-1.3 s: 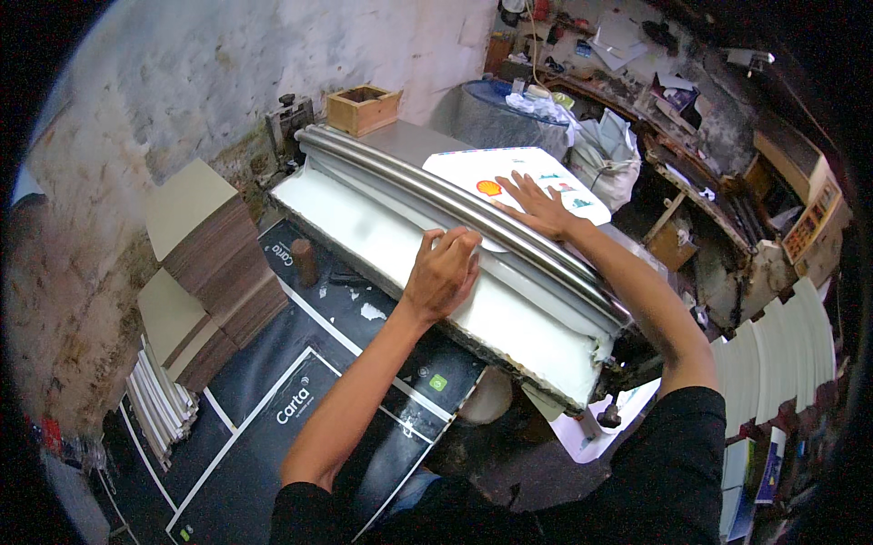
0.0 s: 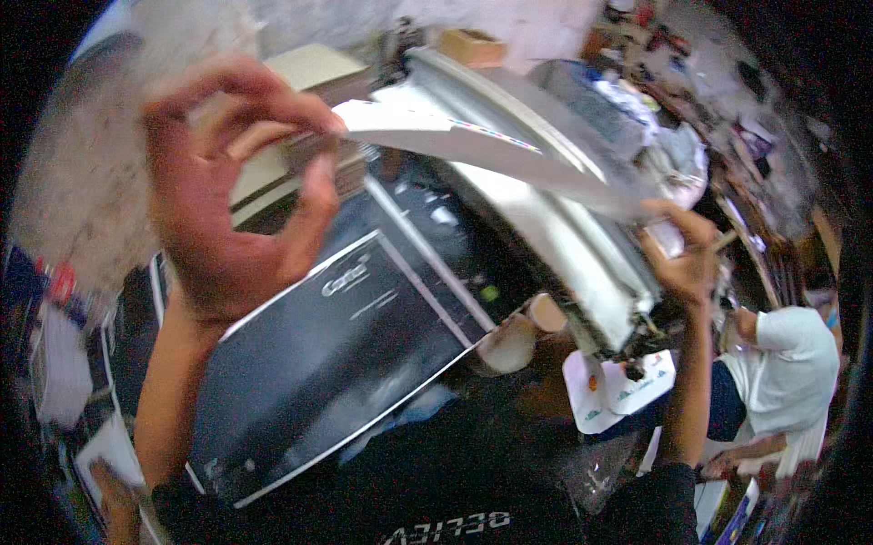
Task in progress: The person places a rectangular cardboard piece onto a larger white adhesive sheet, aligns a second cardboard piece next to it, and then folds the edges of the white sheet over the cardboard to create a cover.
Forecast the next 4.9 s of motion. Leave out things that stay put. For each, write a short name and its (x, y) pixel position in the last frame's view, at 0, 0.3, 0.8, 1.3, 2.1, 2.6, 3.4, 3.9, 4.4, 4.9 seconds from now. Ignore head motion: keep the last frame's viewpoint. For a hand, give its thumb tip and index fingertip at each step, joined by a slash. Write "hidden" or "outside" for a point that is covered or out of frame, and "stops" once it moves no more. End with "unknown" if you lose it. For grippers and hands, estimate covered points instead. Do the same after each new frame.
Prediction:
white adhesive cover sheet: (484, 153) (336, 293) (339, 345) (345, 334) (343, 344) (344, 341) (332, 343) stops
left hand: (327, 153)/(274, 59) (173, 313)/(140, 251) (260, 365)/(247, 339) (365, 385)/(359, 339) (365, 386)/(358, 339) (368, 381)/(359, 338) (279, 421)/(261, 374) (282, 425)/(261, 377) (279, 437)/(256, 385) (279, 432)/(257, 384)
right hand: (648, 234)/(646, 211) (481, 182)/(465, 150) (418, 231)/(403, 180) (559, 287)/(558, 222) (470, 360)/(447, 303) (467, 361)/(449, 303) (356, 461)/(326, 444) (278, 368)/(242, 340) (332, 331)/(299, 294) (351, 249)/(332, 203)

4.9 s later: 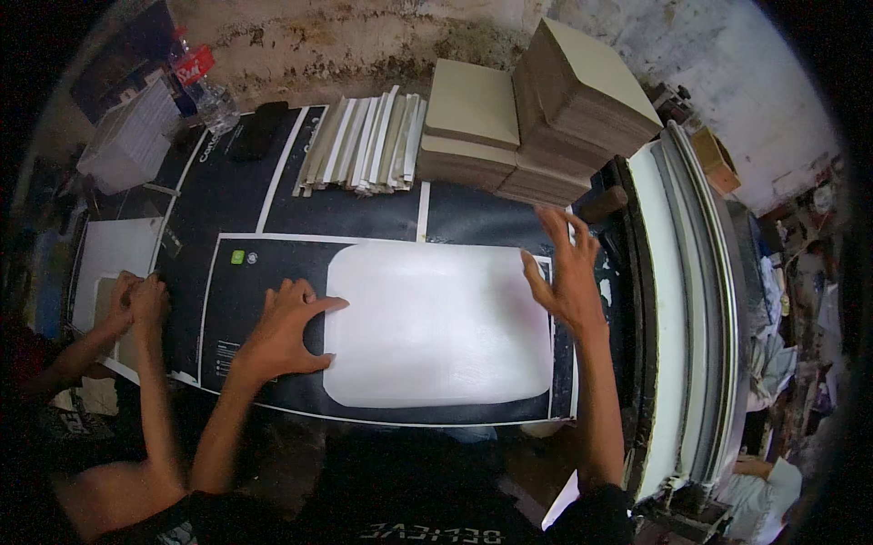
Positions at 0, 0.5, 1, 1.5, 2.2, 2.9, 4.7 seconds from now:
rectangular grey cardboard piece: (473, 101) (474, 104) (449, 133) (375, 307) (385, 322) stops
left hand: (328, 364)/(340, 306) (334, 365)/(340, 304) (349, 284)/(311, 206) (364, 340)/(330, 310) (379, 379)/(334, 322) (380, 379)/(335, 319) (421, 338)/(414, 288)
right hand: (529, 258)/(548, 206) (484, 147)/(485, 106) (509, 135)/(498, 105) (430, 356)/(441, 335) (429, 362)/(440, 348) stops

